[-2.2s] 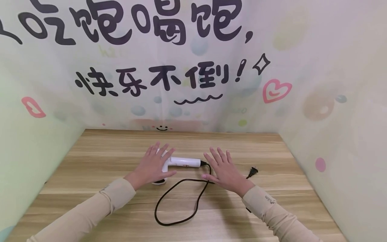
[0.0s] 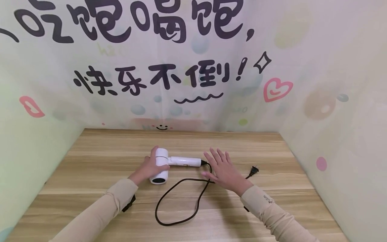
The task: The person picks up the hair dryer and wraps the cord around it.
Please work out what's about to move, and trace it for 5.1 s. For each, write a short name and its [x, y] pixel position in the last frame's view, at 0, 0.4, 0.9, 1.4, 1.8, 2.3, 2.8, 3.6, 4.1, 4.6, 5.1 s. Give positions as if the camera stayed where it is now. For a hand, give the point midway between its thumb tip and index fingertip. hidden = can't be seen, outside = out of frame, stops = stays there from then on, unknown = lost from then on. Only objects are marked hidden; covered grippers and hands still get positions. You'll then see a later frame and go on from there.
white hair dryer with black cord: [171, 161] [172, 161] [172, 160] [172, 155] [174, 149] [177, 146] [175, 144] [176, 146] [179, 147] [178, 148] [185, 151]
left hand: [163, 156] [163, 156] [163, 155] [162, 150] [164, 146] [165, 143] [163, 146] [165, 143] [167, 143] [166, 143] [174, 145]
right hand: [203, 163] [204, 162] [205, 162] [210, 158] [216, 151] [220, 151] [219, 153] [221, 153] [225, 152] [224, 148] [212, 150]

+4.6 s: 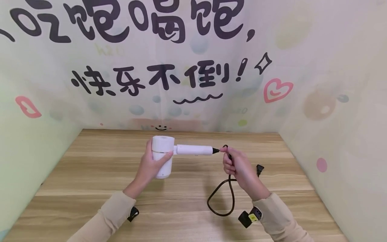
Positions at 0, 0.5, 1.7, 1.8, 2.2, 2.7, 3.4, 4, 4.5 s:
white hair dryer with black cord: [177, 149] [184, 153] [189, 157] stops
left hand: [164, 145] [172, 146] [176, 150] [175, 150] [177, 151] [178, 154] [176, 152] stops
right hand: [223, 149] [211, 152] [186, 163] [186, 164] [188, 167] [187, 168] [188, 167] stops

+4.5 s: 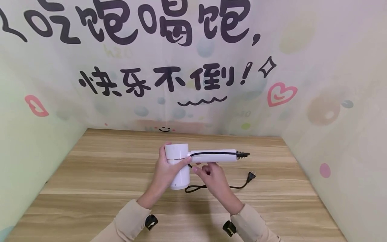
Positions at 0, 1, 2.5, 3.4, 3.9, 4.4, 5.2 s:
white hair dryer with black cord: [191, 157] [195, 166] [196, 176] [195, 169] [192, 164] [188, 155] [193, 160]
left hand: [180, 150] [185, 158] [187, 164] [185, 159] [181, 153] [176, 146] [181, 155]
right hand: [194, 166] [207, 163] [211, 165] [203, 177] [197, 180] [188, 179] [193, 178]

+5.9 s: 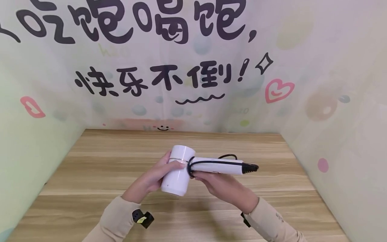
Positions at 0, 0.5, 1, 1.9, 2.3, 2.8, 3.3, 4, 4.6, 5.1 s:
white hair dryer with black cord: [195, 165] [196, 170] [198, 176] [197, 180] [196, 179] [192, 173] [185, 164] [180, 155] [183, 158] [188, 162]
left hand: [183, 158] [186, 159] [188, 165] [187, 169] [185, 166] [179, 161] [172, 155] [166, 149] [170, 151] [176, 156]
right hand: [193, 176] [197, 174] [207, 183] [209, 174] [217, 175] [210, 172] [194, 179] [177, 196] [184, 197] [189, 186]

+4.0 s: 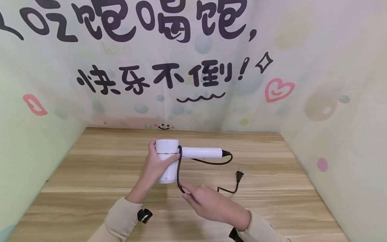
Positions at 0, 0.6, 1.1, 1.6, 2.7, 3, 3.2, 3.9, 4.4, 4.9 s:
white hair dryer with black cord: [182, 153] [185, 155] [190, 160] [193, 169] [195, 170] [193, 165] [193, 164] stops
left hand: [169, 147] [172, 148] [178, 153] [183, 160] [184, 158] [182, 155] [181, 154] [179, 152] stops
right hand: [180, 193] [187, 193] [190, 184] [200, 169] [206, 170] [200, 172] [195, 173] [188, 178] [190, 179] [191, 181]

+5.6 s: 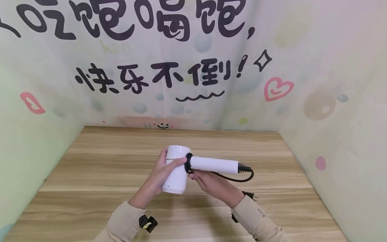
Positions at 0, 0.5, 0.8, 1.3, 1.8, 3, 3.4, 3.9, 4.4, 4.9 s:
white hair dryer with black cord: [192, 163] [196, 170] [196, 174] [200, 181] [200, 179] [197, 172] [198, 173] [196, 170] [195, 167] [195, 165]
left hand: [180, 153] [185, 159] [187, 162] [192, 165] [193, 164] [187, 159] [188, 160] [186, 158] [184, 156] [182, 154]

